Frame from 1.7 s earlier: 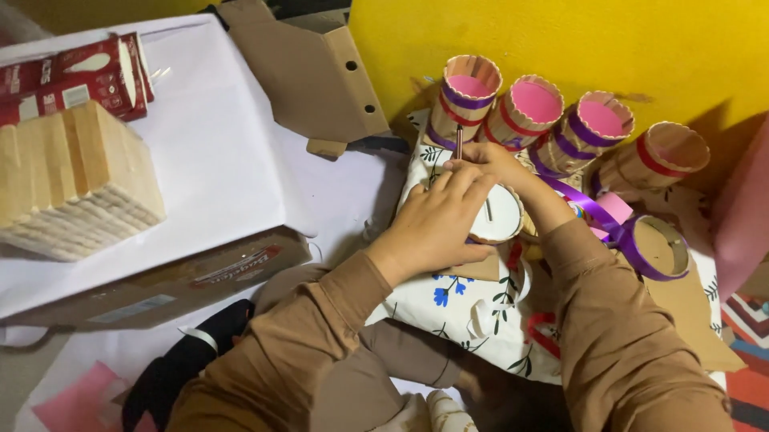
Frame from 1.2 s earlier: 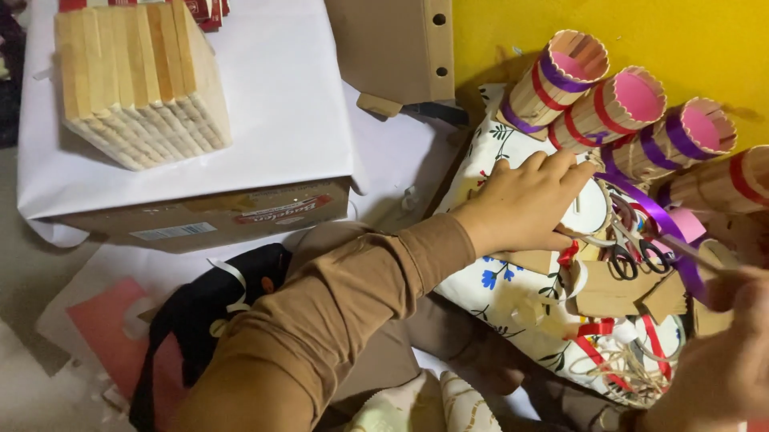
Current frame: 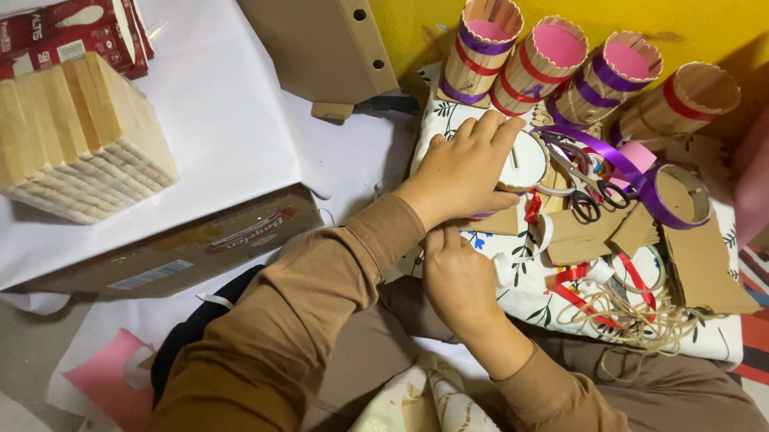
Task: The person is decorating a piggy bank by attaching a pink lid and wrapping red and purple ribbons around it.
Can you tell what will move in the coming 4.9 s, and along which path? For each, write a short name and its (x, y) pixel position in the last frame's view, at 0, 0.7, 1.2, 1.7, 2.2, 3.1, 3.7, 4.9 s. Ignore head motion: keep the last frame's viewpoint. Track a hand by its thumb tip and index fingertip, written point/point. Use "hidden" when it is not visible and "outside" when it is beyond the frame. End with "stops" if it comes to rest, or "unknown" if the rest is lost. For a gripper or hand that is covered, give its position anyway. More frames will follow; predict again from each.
popsicle-stick piggy bank with white slotted lid: (514, 168) (515, 171) (511, 164) (479, 183) (475, 184) (514, 157) (525, 126) (535, 128)
striped pencil: hidden (498, 259) (641, 36) (465, 128) (459, 138) (532, 110) (556, 130) (544, 123)
left hand: (511, 200)/(518, 125) (509, 201)/(518, 126) (513, 202)/(517, 124) (565, 172)/(545, 140) (549, 161)/(539, 138) (526, 157)/(533, 144) (506, 167)/(521, 87) (515, 152)/(531, 77)
right hand: (435, 248)/(443, 244) (486, 263)/(482, 245) (642, 22)/(636, 38) (465, 125)/(472, 140) (458, 137)/(461, 151) (521, 128)/(509, 134) (531, 135)/(526, 129) (544, 119)/(534, 119)

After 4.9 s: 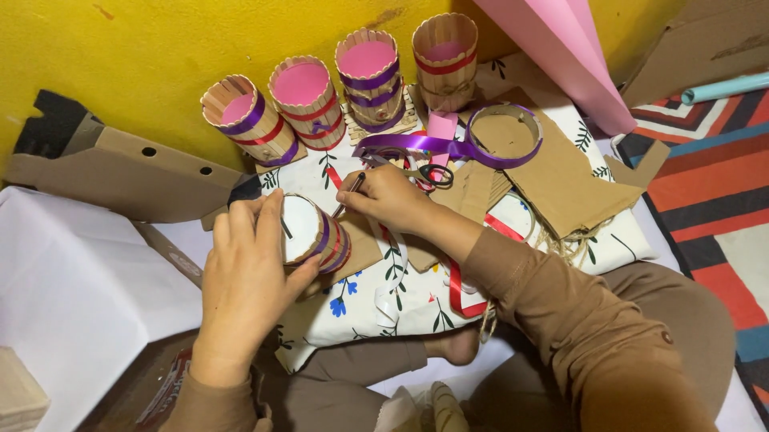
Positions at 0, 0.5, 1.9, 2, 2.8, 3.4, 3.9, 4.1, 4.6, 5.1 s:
popsicle-stick piggy bank with white slotted lid: (310, 236) (311, 237) (297, 241) (284, 240) (266, 227) (254, 223) (220, 239) stops
striped pencil: (348, 194) (367, 210) (385, 161) (395, 161) hidden hidden hidden (345, 216) stops
cardboard piece with traced circle: (348, 252) (348, 252) (348, 252) (348, 252) (348, 252) (347, 266) (348, 276) (338, 279) (323, 329) (307, 279)
black-handled scissors: (421, 173) (421, 173) (421, 173) (421, 173) (421, 173) (421, 173) (421, 173) (421, 173) (421, 173) (397, 191)
left hand: (313, 263)/(276, 196) (314, 262)/(277, 196) (305, 266)/(264, 195) (290, 264)/(249, 192) (321, 232)/(268, 146) (327, 283)/(286, 269) (323, 298)/(285, 281) (311, 302)/(279, 284) (278, 336)/(253, 315) (306, 311)/(291, 286)
right hand: (342, 195)/(340, 195) (361, 210)/(357, 210) (374, 162)/(368, 156) (389, 160)/(381, 155) (347, 245)/(337, 120) (279, 231)/(290, 112) (308, 248)/(339, 125) (370, 259)/(419, 155) (361, 337)/(358, 293) (406, 225)/(404, 206)

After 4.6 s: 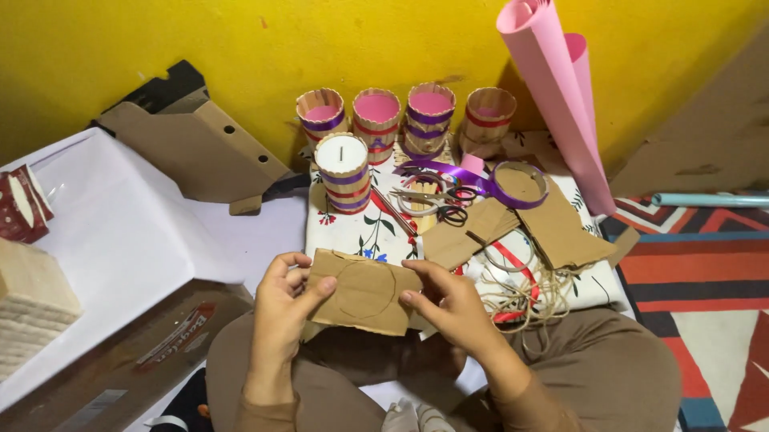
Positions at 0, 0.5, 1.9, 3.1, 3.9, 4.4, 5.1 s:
cardboard piece with traced circle: (364, 292) (356, 251) (388, 254) (398, 259) (411, 267) (418, 273) (418, 273)
black-handled scissors: (437, 203) (443, 201) (443, 293) (451, 289) (454, 286) (457, 287) (461, 284)
left hand: (333, 282)/(312, 264) (357, 270)/(347, 249) (375, 258)/(381, 236) (385, 264)/(392, 243) (399, 270)/(408, 249) (407, 274)/(415, 253) (407, 275)/(414, 252)
right hand: (404, 296)/(405, 263) (453, 219)/(453, 206) (456, 329)/(434, 296) (453, 328)/(449, 295) (458, 320)/(446, 296) (462, 312)/(447, 286) (465, 316)/(456, 294)

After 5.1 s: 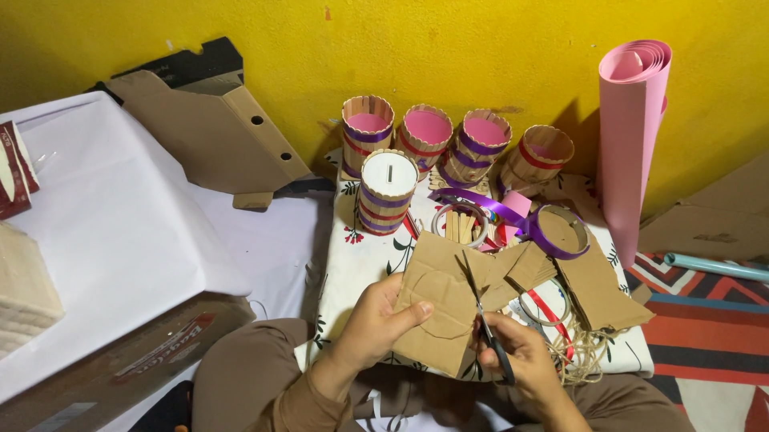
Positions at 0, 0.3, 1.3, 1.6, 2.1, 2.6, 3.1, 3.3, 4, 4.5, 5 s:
cardboard piece with traced circle: (440, 302) (443, 306) (440, 309) (441, 310) (441, 314) (446, 333) (442, 335) (440, 333) (404, 267) (412, 272) (417, 277)
black-handled scissors: (485, 322) (489, 322) (487, 319) (489, 319) (488, 319) (493, 326) (494, 327) (494, 326) (441, 307) (452, 312) (461, 312)
left hand: (431, 305)/(439, 280) (432, 308)/(440, 286) (429, 312)/(421, 310) (430, 310)/(431, 302) (430, 316)/(435, 301) (439, 333)/(452, 309) (443, 334)/(445, 326) (437, 333)/(438, 321) (408, 266)/(390, 246) (418, 275)/(405, 256) (423, 282)/(412, 260)
right hand: (483, 355)/(469, 326) (494, 354)/(473, 328) (493, 349)/(473, 331) (492, 354)/(480, 332) (491, 352)/(484, 335) (504, 357)/(485, 343) (502, 376)/(492, 345) (500, 373)/(492, 344) (421, 335)/(425, 310) (441, 343)/(443, 326) (461, 345)/(462, 339)

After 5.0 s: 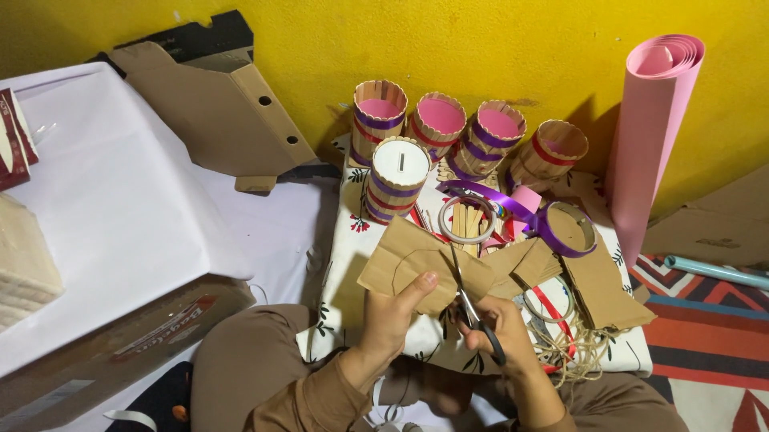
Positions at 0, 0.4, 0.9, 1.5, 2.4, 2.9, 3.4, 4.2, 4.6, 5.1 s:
cardboard piece with traced circle: (424, 269) (423, 268) (425, 273) (423, 277) (426, 284) (427, 295) (428, 298) (432, 275) (438, 279) (386, 243)
black-handled scissors: (467, 306) (465, 304) (470, 306) (474, 308) (475, 311) (476, 315) (478, 320) (474, 307) (474, 308) (487, 334)
left hand: (431, 274)/(419, 251) (430, 274)/(417, 249) (436, 280)/(429, 260) (435, 287)/(421, 293) (446, 299)/(445, 290) (442, 317)/(448, 284) (443, 316)/(451, 282) (445, 281)/(442, 283) (450, 288)/(452, 295) (398, 248)/(402, 245)
right hand: (467, 339)/(467, 333) (457, 337)/(456, 326) (473, 337)/(467, 330) (474, 342)/(471, 330) (471, 343)/(476, 324) (489, 357)/(474, 337) (490, 366)/(474, 342) (460, 340)/(463, 299) (468, 347)/(461, 316) (482, 371)/(478, 320)

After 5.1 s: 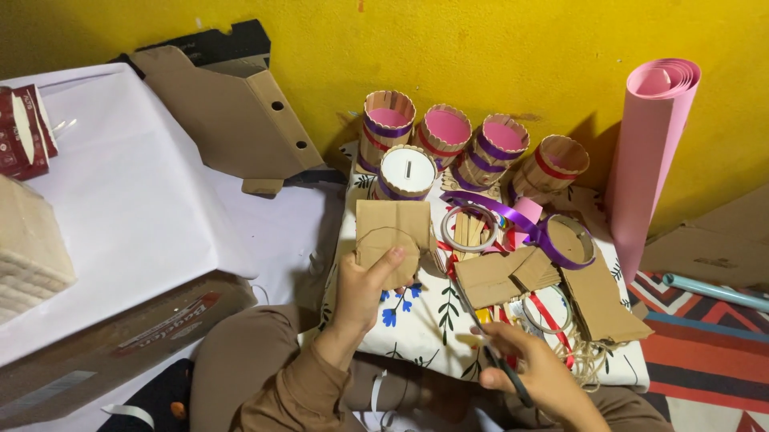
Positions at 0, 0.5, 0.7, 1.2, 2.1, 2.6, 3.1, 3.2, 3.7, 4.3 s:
cardboard piece with traced circle: (392, 245) (401, 256) (408, 264) (435, 290) (442, 301) (446, 303) (456, 305) (455, 304) (450, 311) (451, 313)
black-handled scissors: (487, 340) (505, 341) (499, 341) (485, 323) (485, 328) (488, 330) (493, 327) (492, 326) (488, 338) (496, 340)
left hand: (403, 250)/(407, 247) (412, 264)/(415, 253) (419, 274)/(423, 268) (444, 298)/(448, 295) (452, 310)/(457, 305) (459, 315)/(463, 311) (465, 319)/(468, 304) (466, 317)/(467, 306) (456, 329)/(458, 313) (459, 311)/(462, 302)
right hand: (482, 375)/(478, 326) (495, 374)/(490, 340) (504, 379)/(495, 360) (496, 358)/(474, 330) (486, 372)/(479, 342) (495, 369)/(483, 340) (499, 369)/(504, 338) (492, 366)/(500, 335) (488, 379)/(501, 348) (476, 363)/(475, 312)

